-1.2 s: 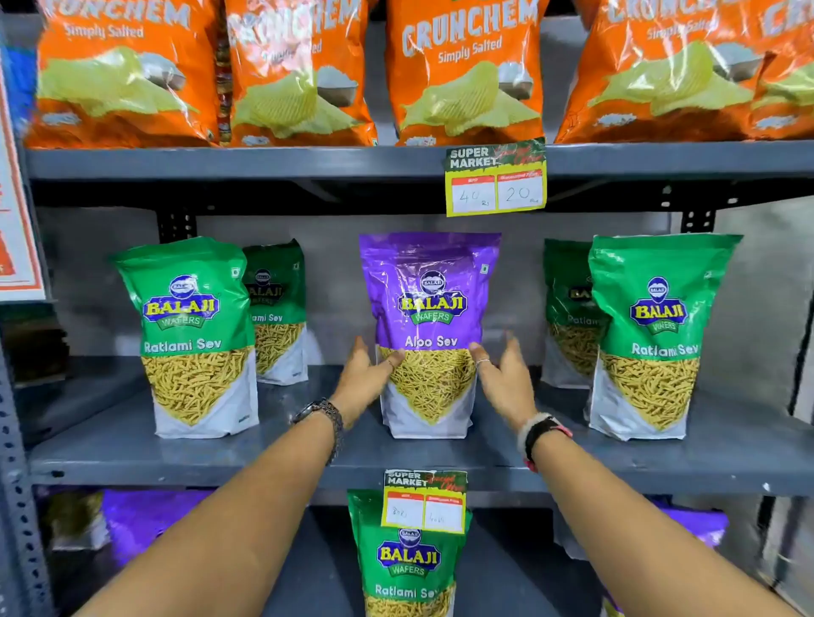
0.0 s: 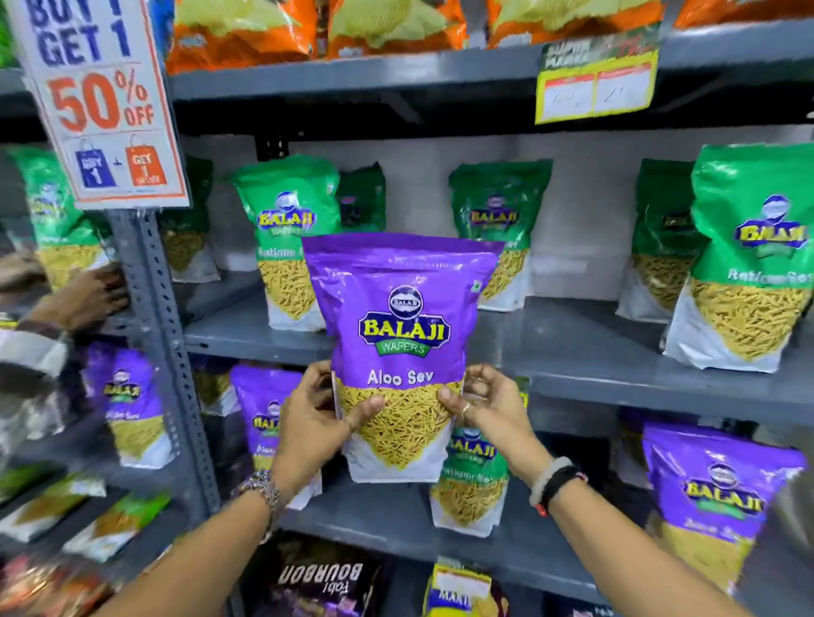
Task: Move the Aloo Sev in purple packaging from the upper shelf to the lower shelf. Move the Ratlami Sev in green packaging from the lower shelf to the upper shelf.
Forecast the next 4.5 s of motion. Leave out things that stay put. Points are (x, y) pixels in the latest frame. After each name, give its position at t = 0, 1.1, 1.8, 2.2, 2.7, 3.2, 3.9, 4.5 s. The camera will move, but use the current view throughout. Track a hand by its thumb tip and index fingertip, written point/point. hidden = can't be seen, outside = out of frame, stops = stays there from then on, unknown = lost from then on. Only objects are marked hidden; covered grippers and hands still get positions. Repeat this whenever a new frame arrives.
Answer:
purple Balaji Aloo Sev pouch: (401, 359) (381, 443) stops
green Balaji Ratlami Sev pouch: (473, 468) (473, 468) (473, 468) (467, 462) (523, 506) (625, 483) (511, 254) (497, 252)
left hand: (379, 403)/(348, 370) (363, 483)/(355, 445) (432, 516)/(426, 504) (457, 489)/(445, 470) (500, 540)/(489, 513) (600, 548)/(575, 504) (505, 304)/(486, 296) (483, 287)/(469, 278)
right hand: (439, 397)/(452, 379) (408, 463)/(419, 453) (489, 512)/(508, 505) (474, 499)/(490, 473) (527, 554)/(543, 531) (642, 566)/(652, 533) (542, 304)/(555, 294) (511, 290)/(530, 282)

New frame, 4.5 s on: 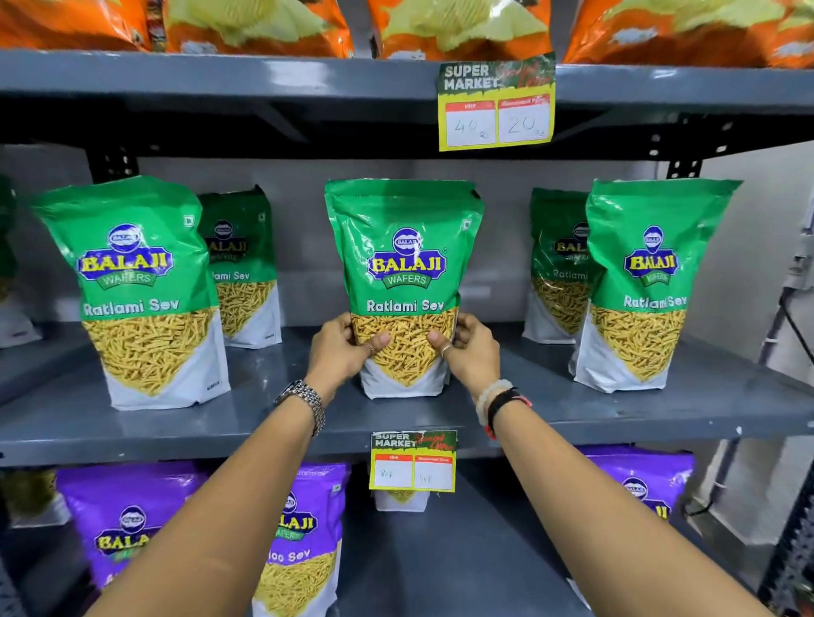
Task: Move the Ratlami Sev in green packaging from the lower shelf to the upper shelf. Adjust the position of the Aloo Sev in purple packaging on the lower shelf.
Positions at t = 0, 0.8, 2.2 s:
purple Balaji Aloo Sev pouch: (298, 541) (298, 541) (394, 528)
left hand: (394, 333)/(376, 323) (331, 499)/(329, 489) (387, 575)/(356, 550)
right hand: (425, 333)/(442, 321) (439, 486)/(444, 491) (412, 567)/(431, 541)

